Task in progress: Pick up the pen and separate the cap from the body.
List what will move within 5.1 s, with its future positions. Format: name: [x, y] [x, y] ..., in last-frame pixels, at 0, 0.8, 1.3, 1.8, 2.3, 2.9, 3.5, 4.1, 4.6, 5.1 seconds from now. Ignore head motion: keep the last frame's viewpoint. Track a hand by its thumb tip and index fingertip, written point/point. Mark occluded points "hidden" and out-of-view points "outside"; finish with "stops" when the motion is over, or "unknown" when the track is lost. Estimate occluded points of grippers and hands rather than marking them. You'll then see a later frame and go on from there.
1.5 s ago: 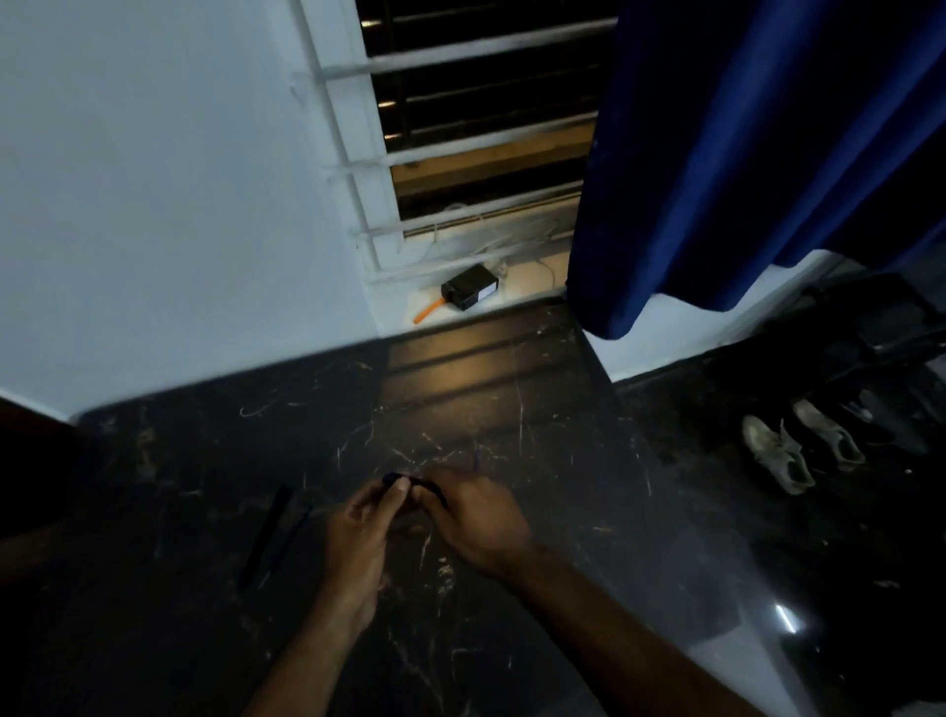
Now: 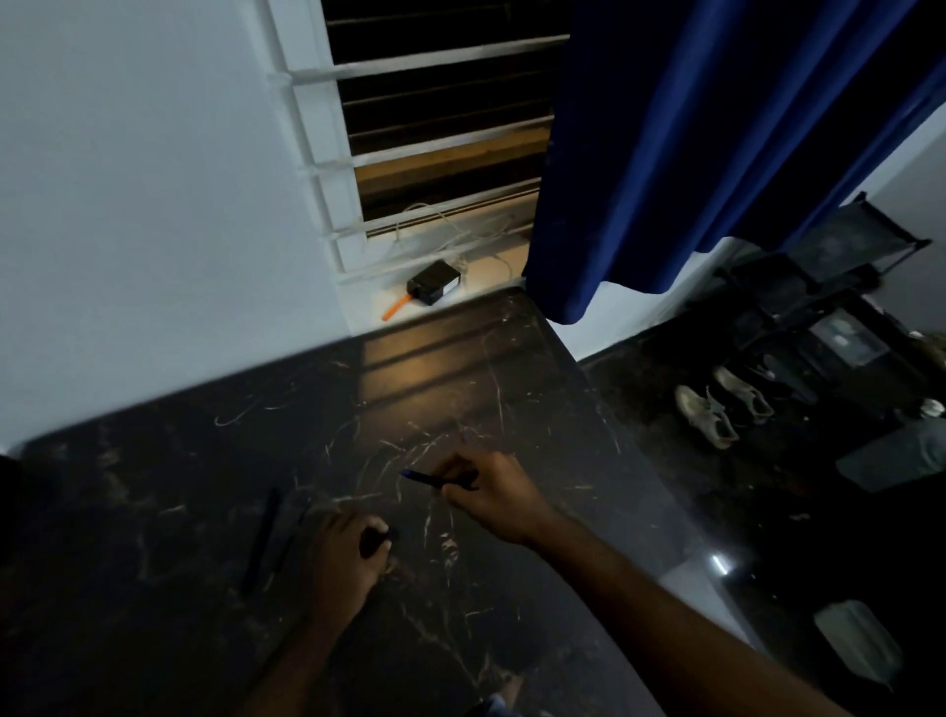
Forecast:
black pen barrel: [448, 479] [485, 378] [546, 335] [551, 337] [564, 343] [551, 363] [554, 369] [543, 374] [548, 359] [563, 344]
blue-tipped pen grip section: [417, 476] [398, 402] [418, 384] [438, 366] [459, 347] [439, 376] [441, 377] [435, 382] [421, 370] [395, 357]
left hand: [384, 552]/[383, 537] [421, 413]/[409, 388] [441, 327]/[433, 386] [457, 336]/[449, 354] [471, 364]/[475, 360] [455, 357]/[455, 368] [452, 376]/[450, 386] [460, 373]/[446, 365] [436, 361]/[430, 372] [402, 357]/[399, 345]
right hand: [447, 490]/[434, 475] [478, 378]/[470, 386] [526, 332]/[513, 341] [537, 334]/[520, 332] [562, 338]/[533, 332] [541, 361]/[520, 355] [546, 368]/[515, 360] [534, 370]/[509, 365] [539, 355]/[509, 350] [547, 334]/[521, 338]

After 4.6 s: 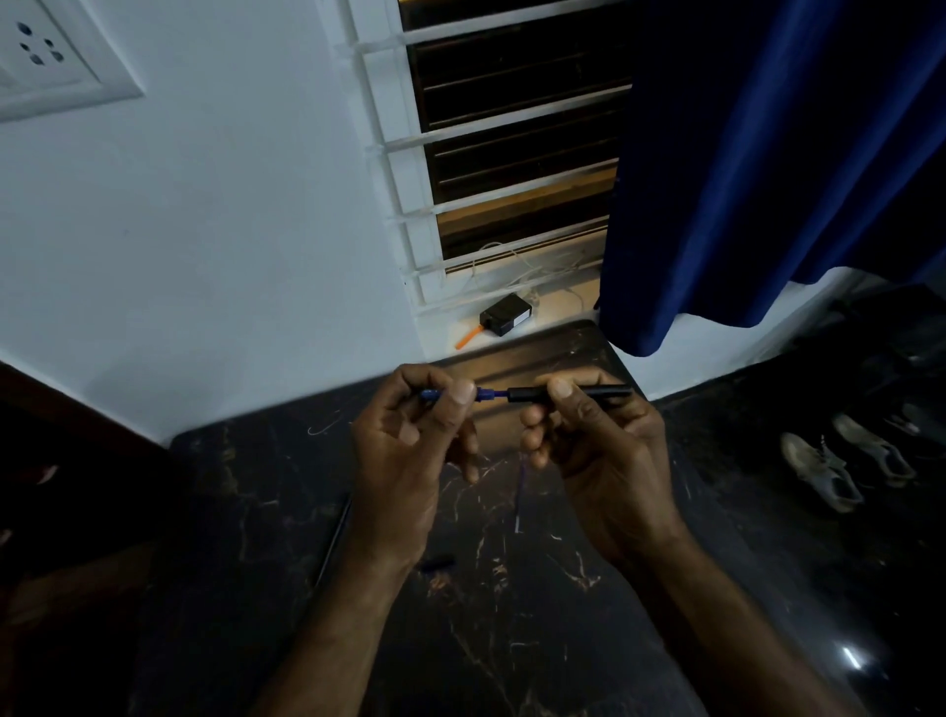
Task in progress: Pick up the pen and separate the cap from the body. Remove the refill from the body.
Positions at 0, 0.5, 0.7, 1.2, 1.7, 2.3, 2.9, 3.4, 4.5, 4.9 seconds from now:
black pen barrel: [569, 392] [583, 378] [596, 376] [632, 436] [636, 455] [630, 461] [633, 454] [629, 447] [581, 423] [609, 441]
blue-tipped pen grip section: [451, 395] [430, 379] [390, 375] [438, 501] [445, 503] [445, 509] [413, 528] [411, 532] [419, 524] [422, 521]
blue ink refill: [500, 393] [491, 374] [498, 373] [533, 433] [531, 451] [521, 462] [532, 454] [535, 452] [466, 397] [457, 508]
left hand: [462, 388]/[460, 397] [439, 383]/[438, 372] [380, 386]/[392, 372] [453, 511]/[437, 521] [458, 514]/[443, 509] [452, 518]/[444, 512] [416, 543]/[409, 531] [413, 553]/[408, 527] [404, 399]/[412, 396] [441, 474]/[441, 491]
right hand: [559, 388]/[535, 381] [570, 368]/[542, 371] [583, 364]/[562, 369] [618, 425]/[603, 428] [623, 444]/[606, 452] [614, 449]/[598, 455] [618, 445]/[603, 449] [613, 439]/[597, 444] [569, 413]/[545, 415] [601, 431]/[576, 434]

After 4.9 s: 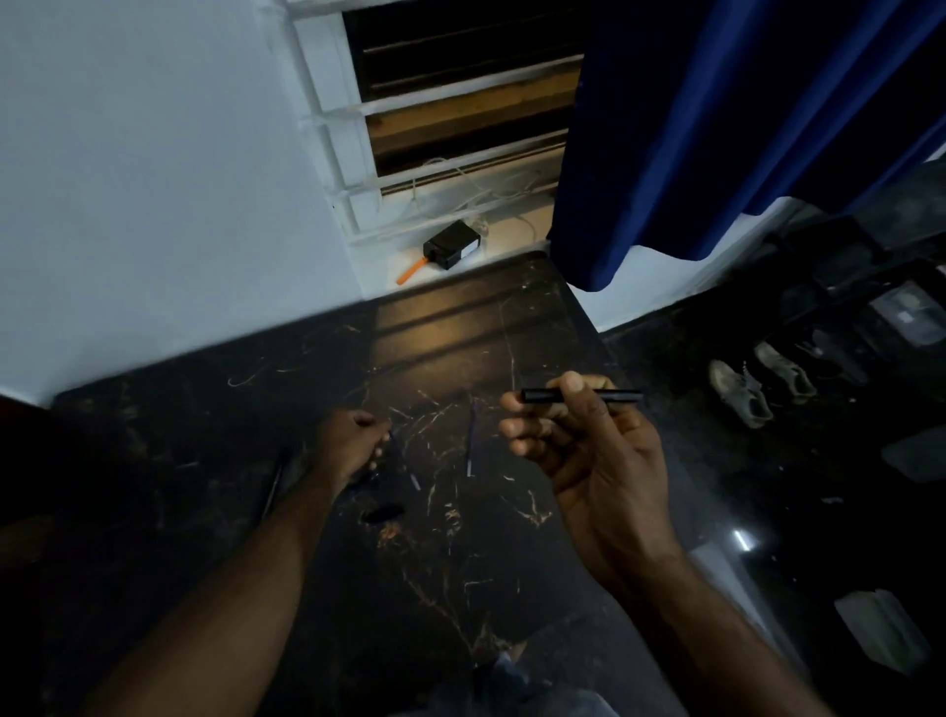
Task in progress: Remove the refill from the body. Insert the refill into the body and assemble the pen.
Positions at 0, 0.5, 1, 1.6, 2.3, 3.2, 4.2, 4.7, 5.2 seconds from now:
black pen barrel: [581, 395] [630, 419] [649, 448] [636, 374] [578, 372] [508, 363] [612, 361] [665, 357] [640, 387]
blue-tipped pen grip section: [365, 479] [365, 479] [365, 479] [365, 479] [365, 479] [365, 479] [378, 298] [398, 291] [365, 340]
blue ink refill: [470, 439] [470, 439] [485, 426] [509, 306] [454, 315] [388, 341] [432, 317] hidden hidden
left hand: [386, 424]/[387, 441] [455, 433]/[439, 442] [486, 447]/[465, 443] [481, 312]/[490, 320] [449, 325]/[475, 326] [305, 327]/[380, 302] [373, 300]/[385, 274] [411, 312]/[421, 264] [411, 378]/[393, 328]
right hand: [570, 382]/[543, 388] [620, 406]/[592, 414] [639, 436]/[612, 449] [613, 370]/[583, 353] [561, 369]/[538, 351] [497, 355]/[475, 349] [590, 357]/[575, 361] [627, 346]/[609, 340] [597, 380]/[579, 358]

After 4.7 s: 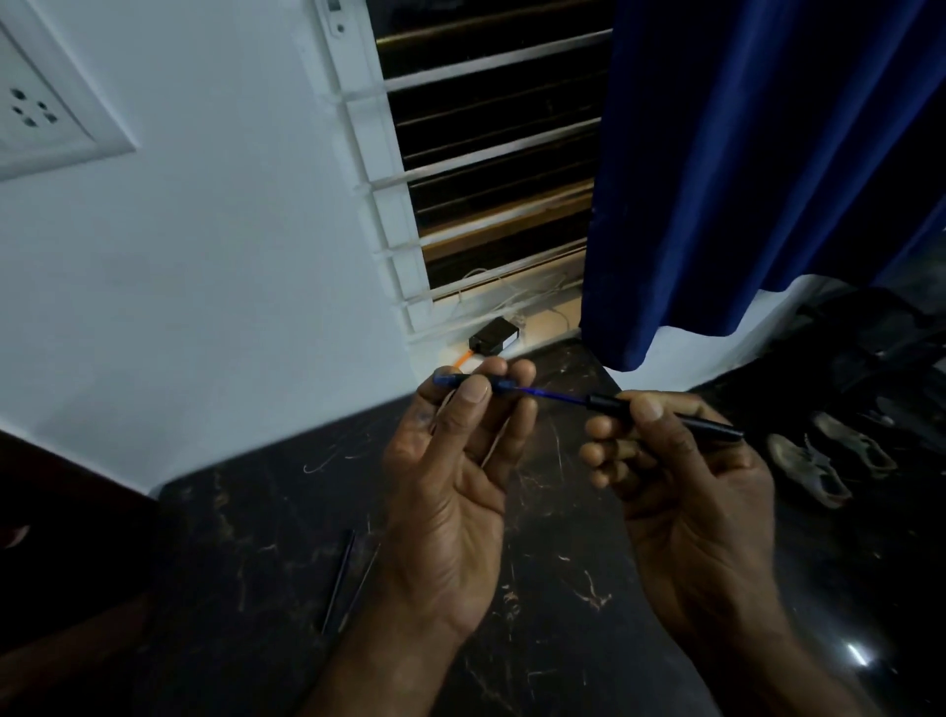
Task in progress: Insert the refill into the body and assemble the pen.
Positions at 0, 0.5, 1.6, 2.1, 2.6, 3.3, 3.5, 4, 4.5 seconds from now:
black pen barrel: [665, 418] [647, 439] [487, 479] [461, 472] [463, 453] [479, 453] [484, 461] [474, 454] [493, 451]
blue-tipped pen grip section: [476, 383] [456, 416] [391, 469] [378, 462] [370, 462] [393, 452] [404, 452] stops
blue ink refill: [554, 395] [526, 424] hidden hidden hidden hidden hidden hidden hidden
left hand: [486, 396]/[491, 365] [491, 437]/[476, 407] [428, 479]/[398, 456] [405, 466]/[384, 455] [394, 464]/[374, 450] [414, 460]/[398, 434] [428, 458]/[411, 435] stops
right hand: [638, 413]/[623, 408] [617, 436]/[601, 421] [500, 444]/[475, 499] [493, 453]/[483, 497] [479, 470]/[472, 442] [496, 453]/[496, 458] [510, 429]/[504, 480] [501, 432]/[503, 470] [496, 448]/[496, 453]

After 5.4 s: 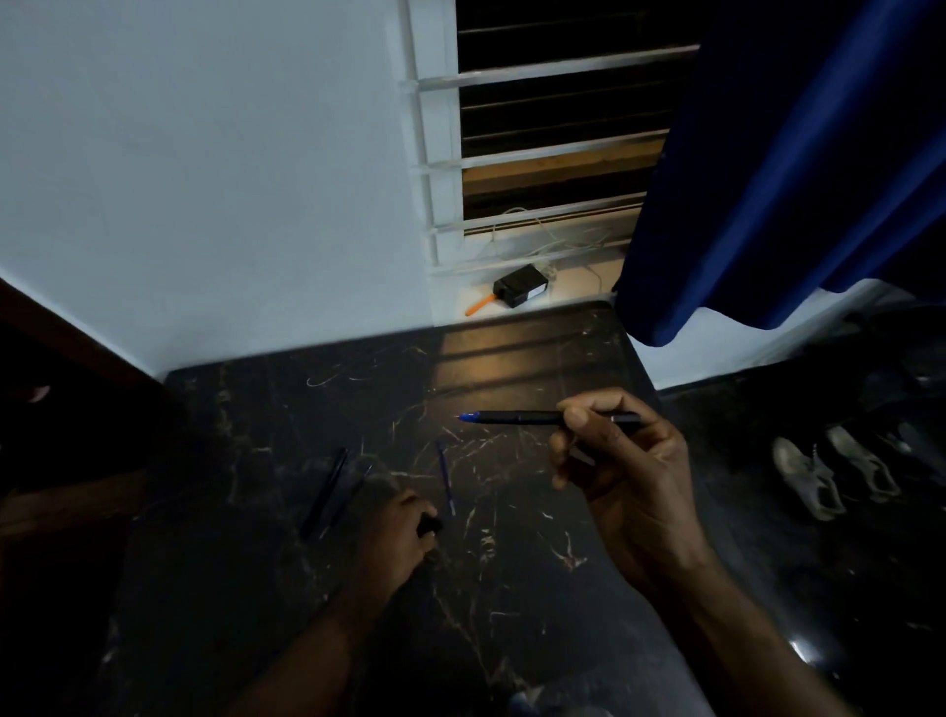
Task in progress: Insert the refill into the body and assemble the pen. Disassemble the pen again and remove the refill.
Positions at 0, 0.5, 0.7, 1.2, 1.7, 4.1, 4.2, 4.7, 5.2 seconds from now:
black pen barrel: [576, 418] [605, 399] [623, 380] [584, 405] [490, 506] [416, 448] stops
black pen cap: [429, 525] [456, 454] [467, 432] [480, 442] [432, 498] hidden hidden hidden hidden
blue-tipped pen grip section: [486, 417] [516, 419] [532, 403] hidden hidden hidden hidden hidden hidden
black pen with blue tip: [324, 494] [324, 494] [324, 494] [324, 494] [324, 494] [25, 431] [100, 422] [200, 440] [209, 444]
black pen cap: [338, 461] [338, 461] [338, 461] [338, 461] [338, 461] [207, 375] [256, 391] [307, 463] [304, 466]
left hand: [436, 535]/[436, 511] [475, 460]/[479, 436] [474, 438]/[488, 428] [500, 443]/[511, 438] [446, 507]/[446, 497] [190, 375]/[188, 355] [254, 402]/[242, 379] [314, 473]/[311, 459] [309, 471]/[300, 462]
right hand: [572, 420]/[562, 410] [619, 391]/[600, 391] [633, 371]/[614, 370] [597, 401]/[581, 400] [514, 518]/[522, 526] [250, 416]/[253, 406] [250, 423]/[271, 413] [296, 452]/[323, 451] [313, 458]/[325, 459]

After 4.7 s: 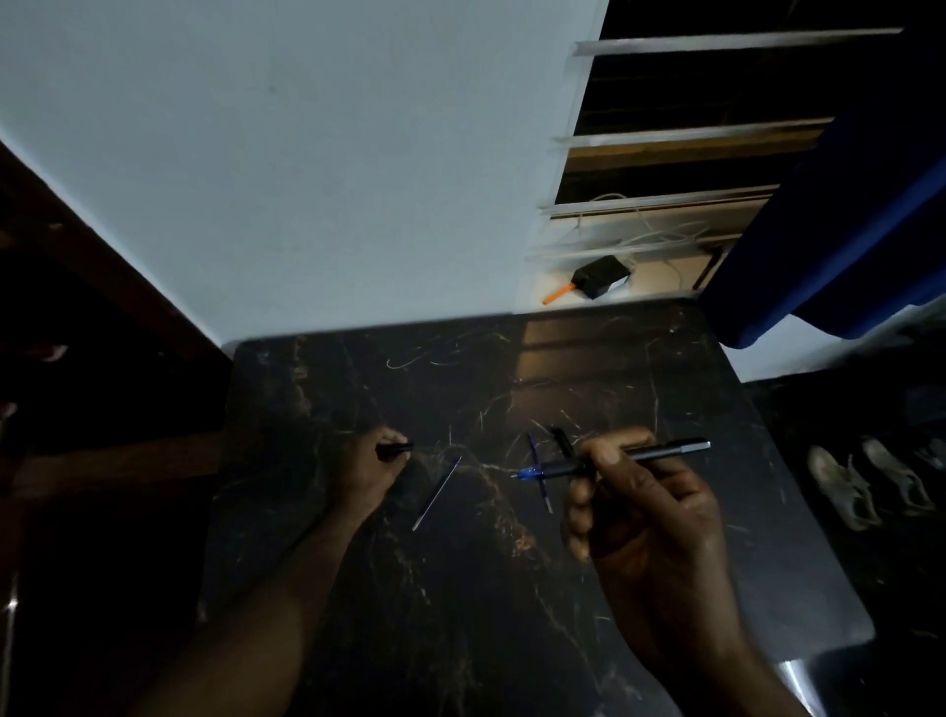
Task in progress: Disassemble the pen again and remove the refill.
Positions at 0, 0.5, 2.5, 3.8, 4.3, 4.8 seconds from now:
black pen with blue tip: [613, 460] [596, 461] hidden [660, 320] [629, 321] [659, 314]
black pen cap: [393, 449] [388, 452] hidden hidden hidden [432, 474]

